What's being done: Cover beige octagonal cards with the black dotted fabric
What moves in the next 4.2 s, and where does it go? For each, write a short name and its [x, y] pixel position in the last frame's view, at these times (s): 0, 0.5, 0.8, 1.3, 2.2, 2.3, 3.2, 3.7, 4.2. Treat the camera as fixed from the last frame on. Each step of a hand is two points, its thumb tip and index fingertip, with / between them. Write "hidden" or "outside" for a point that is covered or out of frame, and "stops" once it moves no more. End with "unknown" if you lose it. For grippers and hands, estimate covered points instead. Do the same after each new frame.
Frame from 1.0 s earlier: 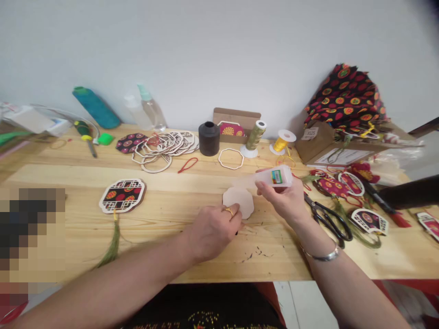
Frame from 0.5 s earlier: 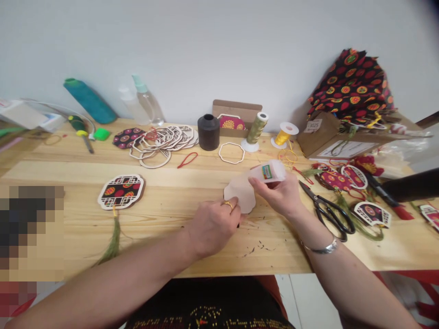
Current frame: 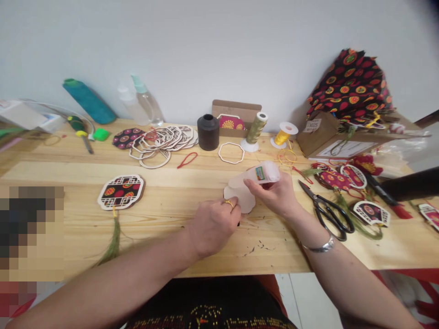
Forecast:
translucent white glue bottle: [259, 175] [262, 173] [265, 171] [269, 169] [277, 168] [277, 169] [278, 174] [275, 179] [275, 171]
left hand: [239, 211]/[237, 211] [238, 211]/[236, 211] [239, 211]/[237, 211] [241, 210]/[237, 211] [241, 210]/[239, 207] [240, 209]/[237, 207] [238, 206]/[238, 202] [237, 206]/[237, 204] [213, 183]/[217, 178]
right hand: [246, 181]/[253, 183] [249, 178]/[261, 187] [252, 176]/[265, 186] [256, 174]/[269, 184] [265, 174]/[277, 180] [266, 174]/[276, 179] [266, 179]/[274, 183] [263, 189]/[270, 192] [263, 174]/[266, 178]

